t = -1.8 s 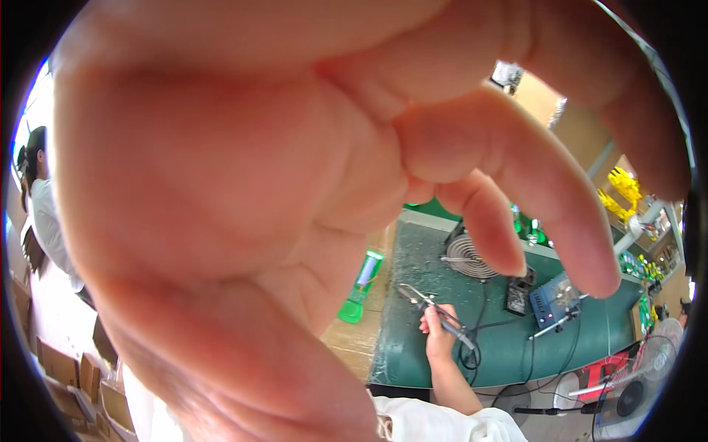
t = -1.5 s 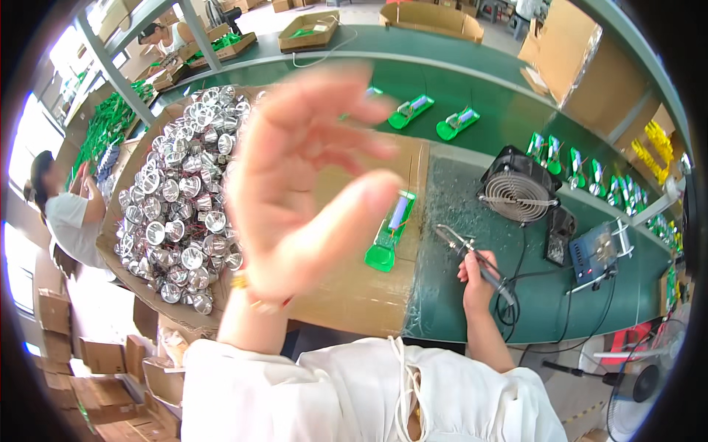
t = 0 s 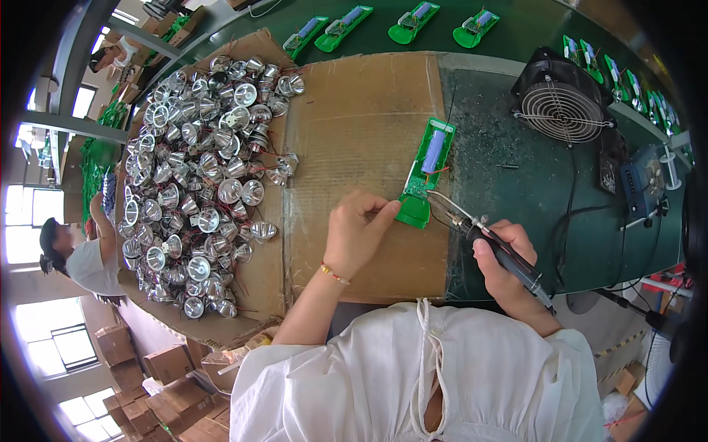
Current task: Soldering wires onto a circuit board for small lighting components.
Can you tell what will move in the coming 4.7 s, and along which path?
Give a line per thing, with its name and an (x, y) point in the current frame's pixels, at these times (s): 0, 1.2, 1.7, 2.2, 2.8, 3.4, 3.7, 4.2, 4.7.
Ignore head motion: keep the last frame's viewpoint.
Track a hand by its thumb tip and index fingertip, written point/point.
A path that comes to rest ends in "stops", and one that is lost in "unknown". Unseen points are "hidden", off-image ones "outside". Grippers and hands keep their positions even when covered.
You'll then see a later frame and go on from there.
soldering iron: (498, 250) (499, 239) (498, 237) (536, 222) (531, 210) (526, 215) (531, 217) (528, 211) (546, 190)
green housing with battery: (426, 172) (426, 172) (426, 172) (429, 168) (408, 13) (438, 2) stops
green housing with battery: (414, 22) (414, 22) (414, 22) (414, 22) (414, 22) (414, 22) (467, 9) (480, 19) (323, 108)
green housing with battery: (476, 28) (476, 28) (476, 28) (476, 28) (476, 28) (476, 28) (476, 28) (476, 28) (371, 108)
silver reflector cup: hidden hidden hidden (390, 222) (389, 43) (411, 19) stops
left hand: (394, 203)/(387, 205) (406, 200)/(398, 203) (405, 205)/(399, 205) (399, 206)/(397, 204) (386, 34)/(379, 39) (452, 36)/(439, 4) (458, 29)/(469, 14) (486, 46)/(483, 43) (363, 138)/(356, 137)
right hand: (477, 241)/(488, 235) (475, 226)/(483, 225) (476, 223)/(482, 224) (529, 214)/(534, 209) (517, 199)/(522, 200) (509, 213)/(519, 204) (507, 210)/(520, 201) (516, 209)/(524, 207) (539, 180)/(537, 179)

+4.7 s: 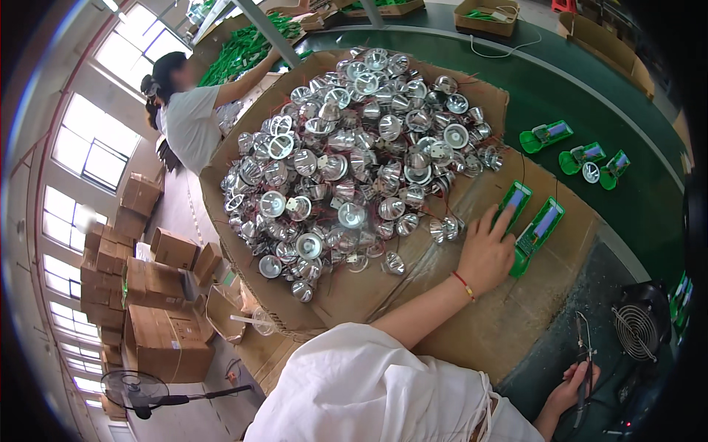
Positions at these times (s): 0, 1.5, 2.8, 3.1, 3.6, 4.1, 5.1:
soldering iron: (584, 370) (590, 356) (589, 365) (585, 363) (582, 362) (578, 368) (549, 391)
green housing with battery: (509, 210) (515, 207) (511, 211) (497, 222) stops
green housing with battery: (537, 235) (536, 241) (539, 248) (525, 299) stops
left hand: (509, 247)/(506, 242) (517, 252)/(512, 248) (519, 259)/(513, 259) (505, 309)/(501, 300) (436, 298)/(439, 275) (450, 306)/(452, 301) (493, 315)/(487, 314)
right hand: (586, 361)/(585, 359) (590, 353)/(590, 352) (589, 355)/(592, 349) (587, 350)/(588, 344) (583, 349)/(583, 344) (580, 352)/(579, 349) (540, 378)/(547, 375)

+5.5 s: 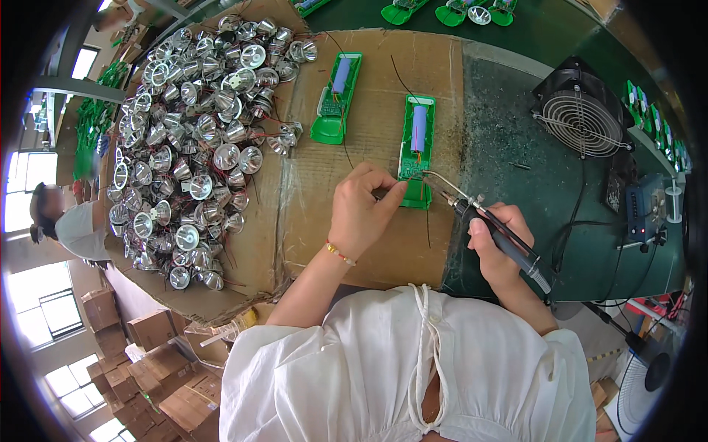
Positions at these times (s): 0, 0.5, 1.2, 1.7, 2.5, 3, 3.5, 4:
soldering iron: (500, 234) (499, 231) (498, 234) (494, 225) (498, 222) (530, 229) (525, 225) (522, 226)
green housing with battery: (416, 151) (416, 151) (416, 151) (416, 151) (416, 151) (415, 151) outside outside
green housing with battery: (404, 9) (404, 9) (404, 9) (404, 9) (404, 9) (404, 9) (404, 9) (458, 14)
silver reflector cup: hidden hidden hidden hidden (385, 220) (407, 228) (388, 19) (399, 15)
left hand: (402, 183)/(394, 185) (399, 183)/(392, 186) (396, 184)/(388, 183) (400, 178)/(391, 184) (400, 179)/(390, 185) (398, 187)/(387, 190) (371, 6)/(367, 6) (468, 25)/(460, 25)
right hand: (473, 218)/(482, 216) (482, 219)/(489, 217) (477, 218)/(485, 216) (470, 206)/(474, 207) (478, 209)/(483, 205) (513, 212)/(518, 212) (505, 211)/(512, 212) (505, 220)/(515, 216)

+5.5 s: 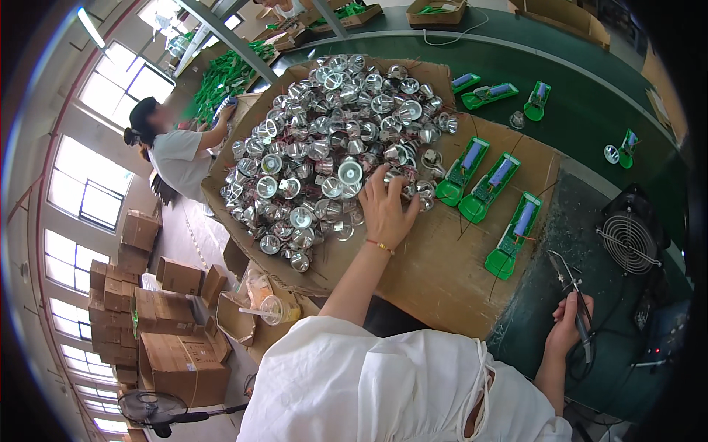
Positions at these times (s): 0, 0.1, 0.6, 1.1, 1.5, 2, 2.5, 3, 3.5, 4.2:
soldering iron: (577, 309) (577, 310) (576, 310) (575, 315) (544, 313) (547, 306) (555, 311) (556, 314) (555, 312) (547, 314)
silver reflector cup: hidden hidden (454, 219) hidden hidden hidden hidden (490, 248) hidden hidden
left hand: (415, 193)/(405, 179) (423, 211)/(416, 197) (434, 231)/(439, 214) (451, 253)/(453, 250) (488, 252)/(482, 252) (492, 251)/(484, 254) (491, 251)/(483, 253) (491, 256)/(486, 252) (486, 278)/(489, 270) (495, 257)/(488, 256)
right hand: (574, 291)/(572, 295) (573, 293)/(572, 296) (573, 293)/(573, 295) (571, 300)/(572, 301) (532, 302)/(542, 296) (535, 287)/(540, 290) (544, 295)/(548, 295) (546, 298)/(549, 297) (543, 298)/(549, 297) (533, 296)/(540, 297)

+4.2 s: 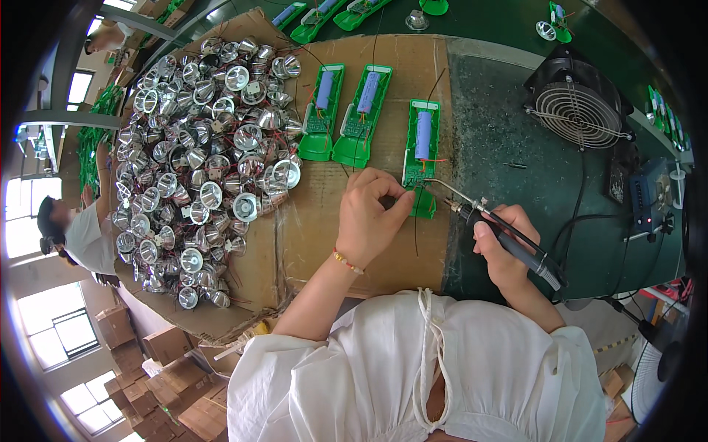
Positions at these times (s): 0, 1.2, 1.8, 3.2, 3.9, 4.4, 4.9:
soldering iron: (503, 238) (528, 228) (544, 212) (490, 246) (498, 244) (493, 239) (494, 233)
green housing with battery: (363, 115) hidden (407, 167) stops
green housing with battery: (420, 158) outside (498, 1) stops
silver reflector cup: hidden (468, 22) (487, 25) stops
silver reflector cup: hidden hidden hidden (390, 243) (390, 243) (378, 238) (376, 236)
left hand: (408, 194)/(400, 197) (467, 18)/outside (395, 166)/(374, 128) (400, 203)/(394, 204) (400, 203)/(394, 204) (397, 197)/(385, 203) (398, 196)/(385, 206)
right hand: (476, 223)/(487, 219) (509, 208)/(514, 208) (537, 196)/(534, 198) (465, 233)/(474, 230) (476, 230)/(482, 228) (465, 225)/(474, 222) (466, 220)/(472, 219)

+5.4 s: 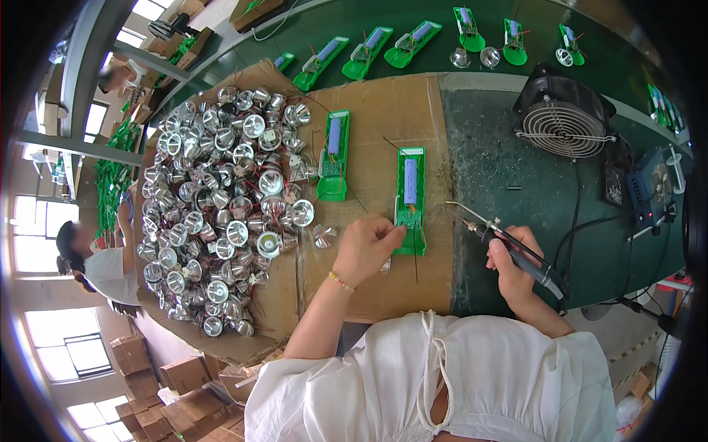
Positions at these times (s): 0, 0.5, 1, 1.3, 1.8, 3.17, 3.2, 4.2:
soldering iron: (514, 250) (526, 240) (521, 243) (527, 239) (534, 232) (492, 260) (491, 261) (492, 270)
green housing with battery: (409, 201) (437, 94) (471, 17) stops
green housing with battery: (413, 43) (413, 43) (422, 43) (403, 120) (410, 208) stops
silver reflector cup: (385, 265) (433, 154) (472, 42) stops
left hand: (401, 228)/(391, 237) (414, 124)/(410, 136) (417, 64)/(414, 32) (403, 154)/(401, 108) (317, 218)/(297, 208) (398, 247)/(394, 246) (398, 247)/(394, 247) (404, 239)/(399, 240)
right hand: (493, 241)/(499, 238) (508, 227)/(512, 227) (502, 234)/(508, 232) (508, 226)/(510, 225) (518, 216)/(519, 217) (463, 250)/(469, 251) (463, 250)/(470, 251) (467, 261)/(475, 258)

